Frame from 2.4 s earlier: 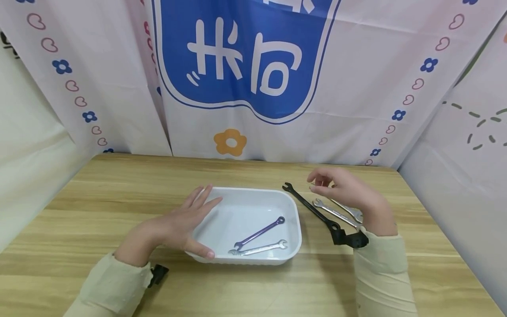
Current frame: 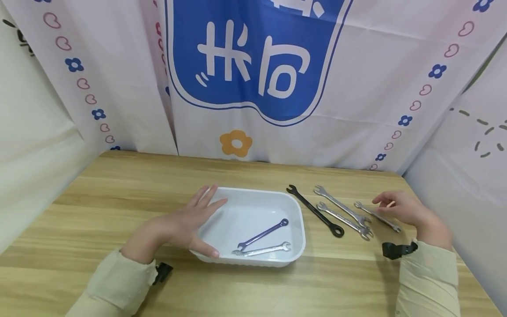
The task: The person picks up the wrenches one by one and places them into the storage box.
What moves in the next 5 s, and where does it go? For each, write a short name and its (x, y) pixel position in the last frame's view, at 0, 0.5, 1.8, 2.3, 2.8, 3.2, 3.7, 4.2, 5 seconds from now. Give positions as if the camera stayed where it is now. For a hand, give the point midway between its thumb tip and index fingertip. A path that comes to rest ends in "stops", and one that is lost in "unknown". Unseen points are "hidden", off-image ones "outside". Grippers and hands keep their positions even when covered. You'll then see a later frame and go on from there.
small silver wrench: (377, 217) (377, 217) (376, 218) (375, 217) (376, 217) (376, 215) (375, 214) (369, 207) (352, 204)
right hand: (367, 207) (370, 214) (375, 225) (371, 223) (370, 222) (370, 221) (368, 217) (363, 211) (345, 208)

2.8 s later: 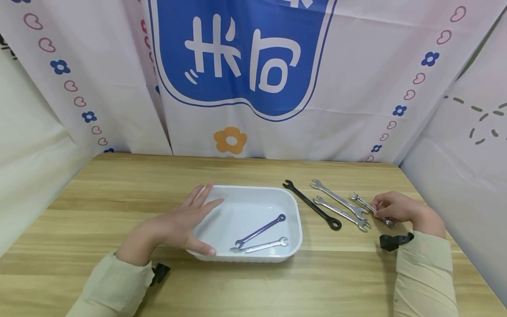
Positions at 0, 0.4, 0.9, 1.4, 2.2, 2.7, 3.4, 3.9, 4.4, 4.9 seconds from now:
small silver wrench: (372, 210) (372, 208) (371, 207) (364, 200) (347, 197) (326, 199) (291, 207) (274, 217) (262, 225) (262, 236)
right hand: (366, 214) (366, 214) (364, 210) (359, 204) (340, 202) (322, 203) (289, 211) (275, 220) (264, 228) (263, 235)

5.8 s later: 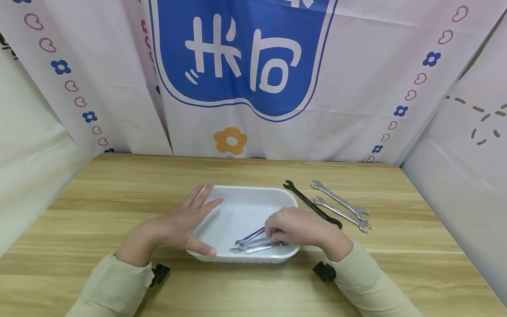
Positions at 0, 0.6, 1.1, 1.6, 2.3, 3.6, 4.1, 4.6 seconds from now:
right hand: (264, 239) (266, 239) (267, 237) (264, 238) (270, 227) (304, 198) (304, 205) (305, 209)

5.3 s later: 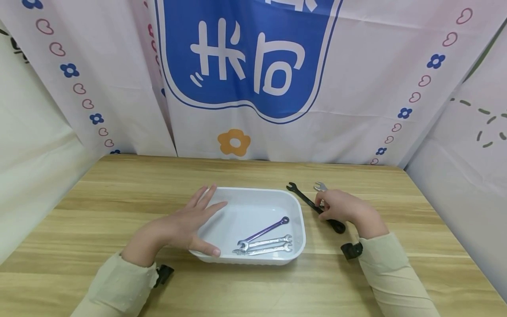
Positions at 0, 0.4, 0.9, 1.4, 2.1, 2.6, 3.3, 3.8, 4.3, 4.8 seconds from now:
large black wrench: (315, 208) (316, 208) (315, 210) (315, 210) (319, 206) (320, 202) (323, 188) (320, 187) (304, 193) (284, 205)
right hand: (310, 213) (313, 215) (316, 220) (320, 220) (316, 211) (320, 207) (326, 198) (325, 196) (312, 201) (295, 209)

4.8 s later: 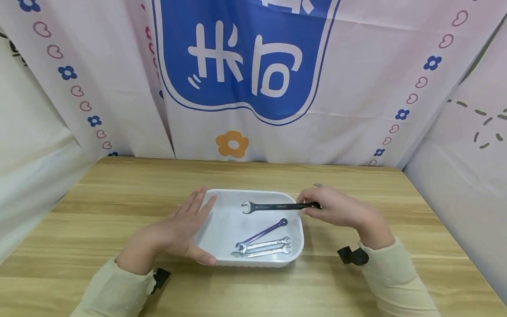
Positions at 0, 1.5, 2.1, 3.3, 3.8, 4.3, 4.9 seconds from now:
large black wrench: (281, 207) (251, 235) (249, 241) (253, 248) stops
right hand: (293, 211) (262, 235) (263, 239) (265, 234) (279, 212) (299, 197) (310, 193)

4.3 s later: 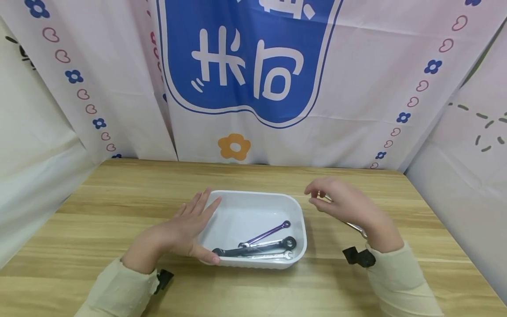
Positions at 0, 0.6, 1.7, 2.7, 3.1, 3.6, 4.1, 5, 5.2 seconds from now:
medium silver wrench: (348, 223) (348, 223) (348, 223) (345, 221) (344, 222) (343, 222) (342, 220) (342, 212) (342, 209)
right hand: (301, 198) (311, 195) (323, 204) (324, 216) (327, 217) (327, 220) (324, 216) (326, 206) (326, 203)

